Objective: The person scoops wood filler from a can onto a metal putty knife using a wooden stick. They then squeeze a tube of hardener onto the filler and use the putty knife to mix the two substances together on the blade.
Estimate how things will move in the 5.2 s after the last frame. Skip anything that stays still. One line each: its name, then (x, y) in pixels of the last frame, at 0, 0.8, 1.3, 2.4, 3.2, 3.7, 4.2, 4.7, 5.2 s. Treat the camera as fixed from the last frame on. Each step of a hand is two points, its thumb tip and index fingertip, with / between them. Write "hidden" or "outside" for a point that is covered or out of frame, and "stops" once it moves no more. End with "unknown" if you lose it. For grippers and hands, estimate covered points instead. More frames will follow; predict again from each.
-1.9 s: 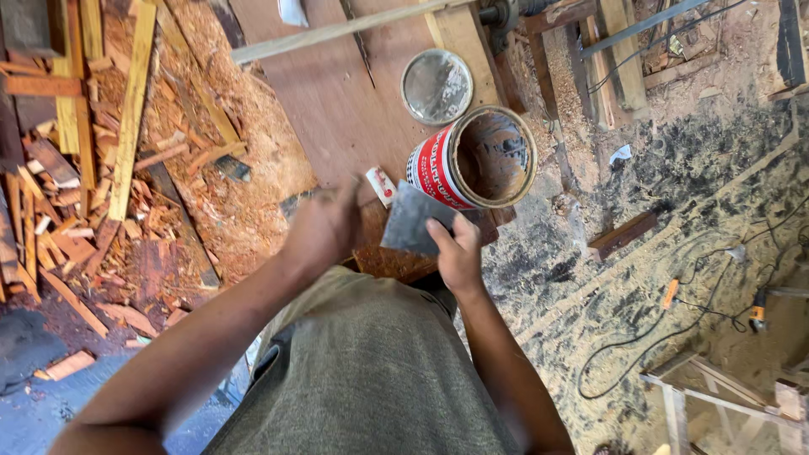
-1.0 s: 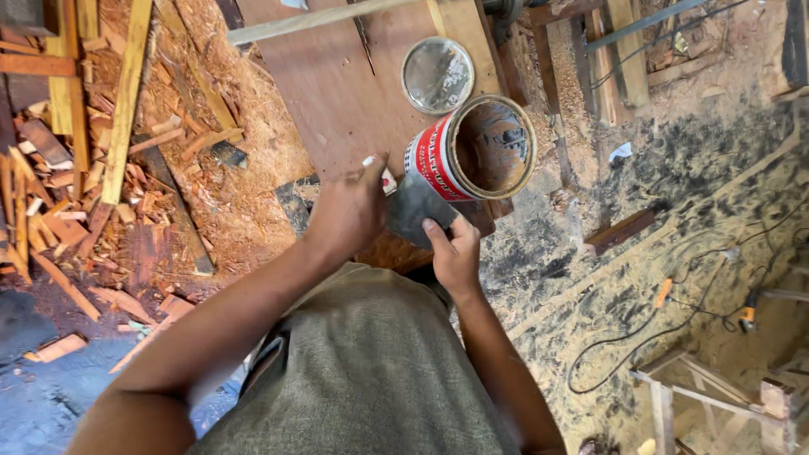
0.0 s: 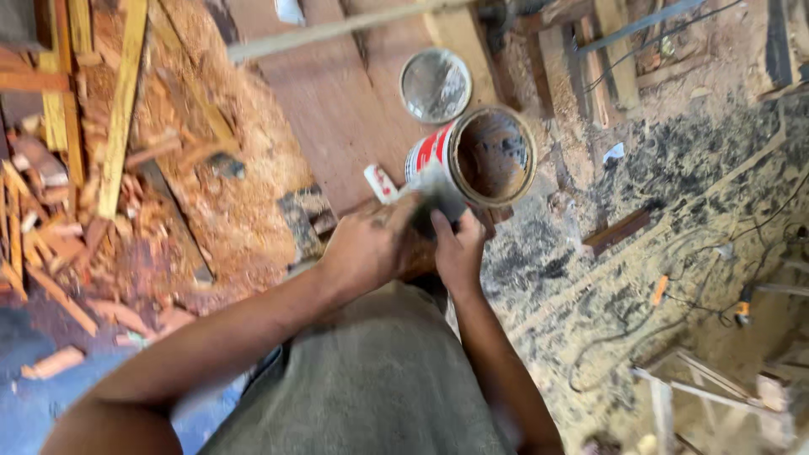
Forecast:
worn metal putty knife: (437, 197) (435, 212) (446, 194) (440, 225) (454, 244) (425, 253) (473, 235) (459, 241) (428, 224)
rectangular metal putty knife: (404, 212) (410, 200) (407, 219) (403, 198) (375, 220) (356, 201) (393, 227) (400, 218) (371, 215)
left hand: (405, 238)/(408, 183) (409, 236)/(412, 193) (388, 267)/(405, 218) (395, 241)/(414, 192) (362, 203)/(373, 196) (340, 187)/(353, 184) (386, 260)/(404, 215) (390, 259)/(407, 204) (365, 216)/(380, 197)
right hand: (434, 212)/(433, 203) (423, 233)/(424, 216) (462, 207)/(456, 207) (449, 224)/(445, 217) (449, 251)/(463, 239) (426, 258)/(428, 258) (468, 242)/(483, 220) (453, 248)/(464, 227) (422, 238)/(421, 215)

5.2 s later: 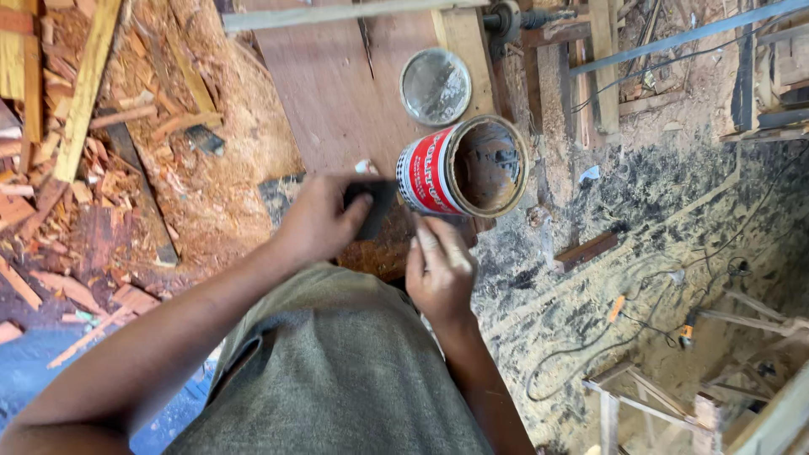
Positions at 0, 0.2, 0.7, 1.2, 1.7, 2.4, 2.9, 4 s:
worn metal putty knife: (427, 221) (426, 210) (355, 222) (425, 209) (404, 216) (404, 236) hidden (433, 222)
rectangular metal putty knife: (372, 207) (372, 209) (369, 198) (359, 235) (332, 198) (311, 186) (374, 237) (389, 244)
left hand: (366, 207)/(382, 190) (361, 198)/(374, 187) (374, 202)/(384, 210) (349, 200)/(354, 201) (331, 167)/(324, 159) (294, 168)/(304, 165) (369, 234)/(373, 226) (294, 60)/(298, 28)
right hand: (420, 235)/(421, 212) (425, 220)/(429, 198) (375, 241)/(366, 211) (437, 200)/(442, 196) (391, 217)/(399, 212) (402, 246)/(404, 240) (408, 243)/(412, 236) (447, 252)/(430, 248)

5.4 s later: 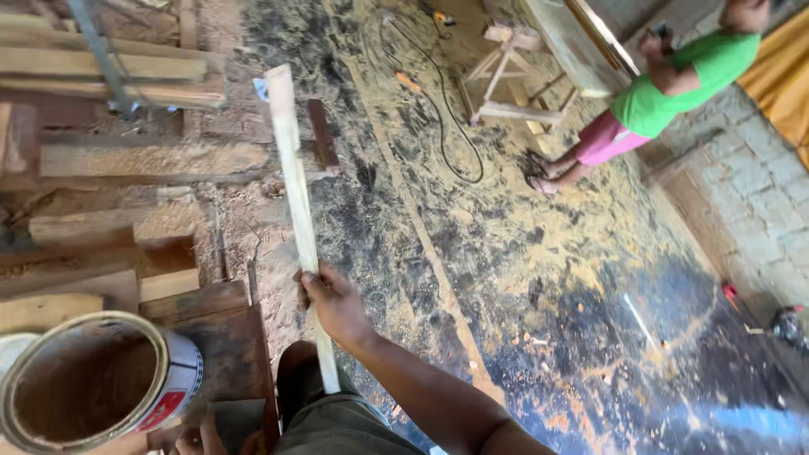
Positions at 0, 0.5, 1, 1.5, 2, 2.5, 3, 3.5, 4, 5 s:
rectangular metal putty knife: (235, 422) (252, 405) (205, 446) outside outside outside (47, 430) (66, 418) (43, 449) outside
long wooden stick: (302, 227) (275, 236) (263, 283) (259, 288) (261, 291) (276, 270) (221, 259) (215, 245) (243, 247) (302, 262)
left hand: (253, 427)/(201, 403) (273, 409)/(216, 385) outside outside outside outside outside/(7, 437) outside/(29, 423) outside/(20, 447) outside
right hand: (303, 276)/(294, 283) (316, 281)/(317, 294) (301, 280)/(304, 279) (287, 287)/(285, 278) (289, 288)/(287, 282) (269, 285)/(282, 275) (173, 314)/(187, 314) (194, 306)/(204, 307) (223, 292)/(225, 285) (322, 254)/(314, 243)

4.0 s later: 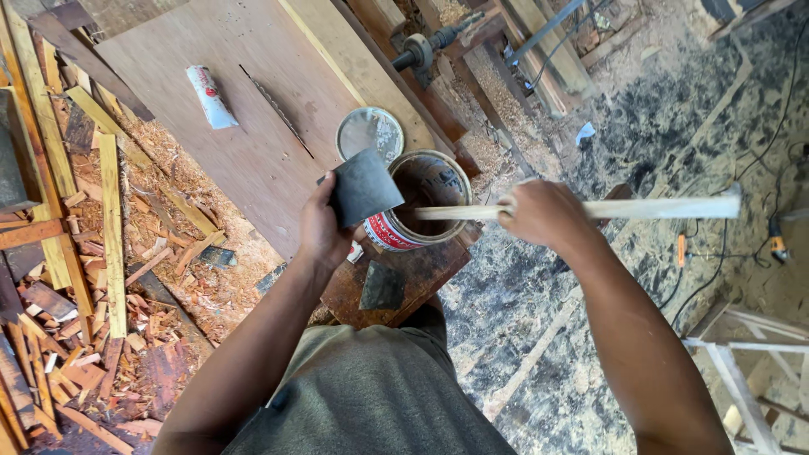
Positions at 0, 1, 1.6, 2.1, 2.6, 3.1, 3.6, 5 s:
rectangular metal putty knife: (363, 187) (373, 206) (377, 221) (371, 232) (370, 219) (381, 228) (382, 218) (420, 182)
long wooden stick: (562, 210) (602, 268) (615, 264) (621, 255) (636, 237) (647, 269) (651, 260) (562, 269)
left hand: (331, 173)/(358, 174) (345, 189)/(365, 195) (345, 197)/(366, 196) (342, 203)/(366, 209) (345, 196)/(357, 203) (355, 203)/(378, 197) (353, 200)/(369, 200) (405, 170)/(419, 168)
right hand: (508, 219)/(510, 215) (624, 280)/(625, 266) (648, 294)/(616, 259) (680, 294)/(641, 259) (711, 281)/(680, 256) (668, 276)/(660, 250) (706, 278)/(695, 251) (480, 250)/(462, 235)

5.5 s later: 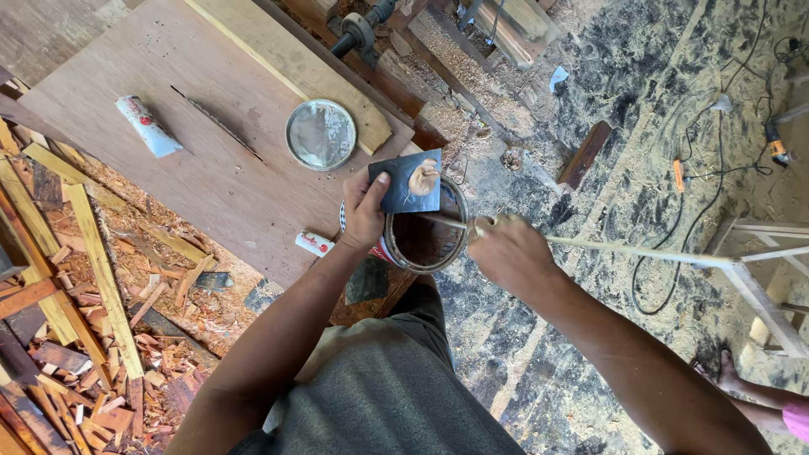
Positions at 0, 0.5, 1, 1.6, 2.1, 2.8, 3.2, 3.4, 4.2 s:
rectangular metal putty knife: (406, 182) (396, 176) (339, 163) (360, 203) (387, 214) (367, 210) (380, 219) stops
long wooden stick: (569, 241) (542, 241) (561, 242) (607, 249) (608, 247) (630, 244) (621, 244) (608, 252) (625, 252)
left hand: (383, 174)/(397, 168) (374, 173)/(388, 168) (314, 158)/(325, 149) (325, 193)/(341, 185) (345, 203)/(370, 188) (325, 206)/(358, 191) (341, 214)/(372, 198) (344, 215)/(377, 194) (336, 214)/(372, 193)
right hand: (498, 232)/(490, 223) (488, 245)/(479, 234) (558, 245)/(551, 235) (625, 265)/(636, 240) (640, 258)/(633, 245) (703, 282)/(684, 256) (670, 265)/(661, 249) (646, 275)/(641, 257) (671, 283)/(668, 259)

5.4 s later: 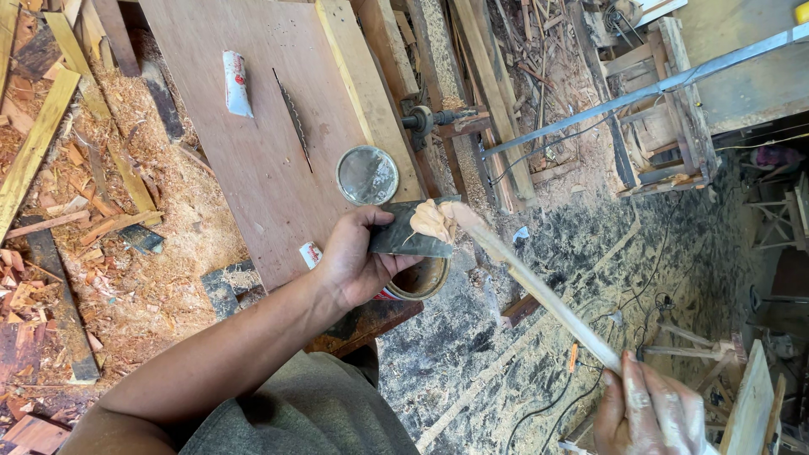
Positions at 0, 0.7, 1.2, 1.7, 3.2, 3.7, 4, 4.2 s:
worn metal putty knife: (341, 326) (341, 326) (341, 326) (341, 326) (347, 309) (402, 280) (412, 261) (395, 272)
rectangular metal putty knife: (413, 227) (406, 224) (404, 223) (389, 222) (329, 276) (346, 264) (334, 251) (331, 248)
long wooden stick: (587, 336) (581, 348) (588, 340) (565, 332) (534, 231) stops
left hand: (388, 213)/(421, 211) (379, 207)/(411, 204) (375, 206)/(401, 205) (362, 207)/(392, 205) (307, 258)/(333, 250) (325, 253)/(344, 239) (315, 248)/(328, 231) (311, 247)/(323, 232)
right hand: (614, 376)/(630, 358) (612, 411)/(613, 373) (635, 405)/(641, 370) (583, 360)/(587, 335) (341, 321)/(370, 303) (409, 272)/(399, 259) (400, 278)/(400, 273) (382, 299)/(387, 296)

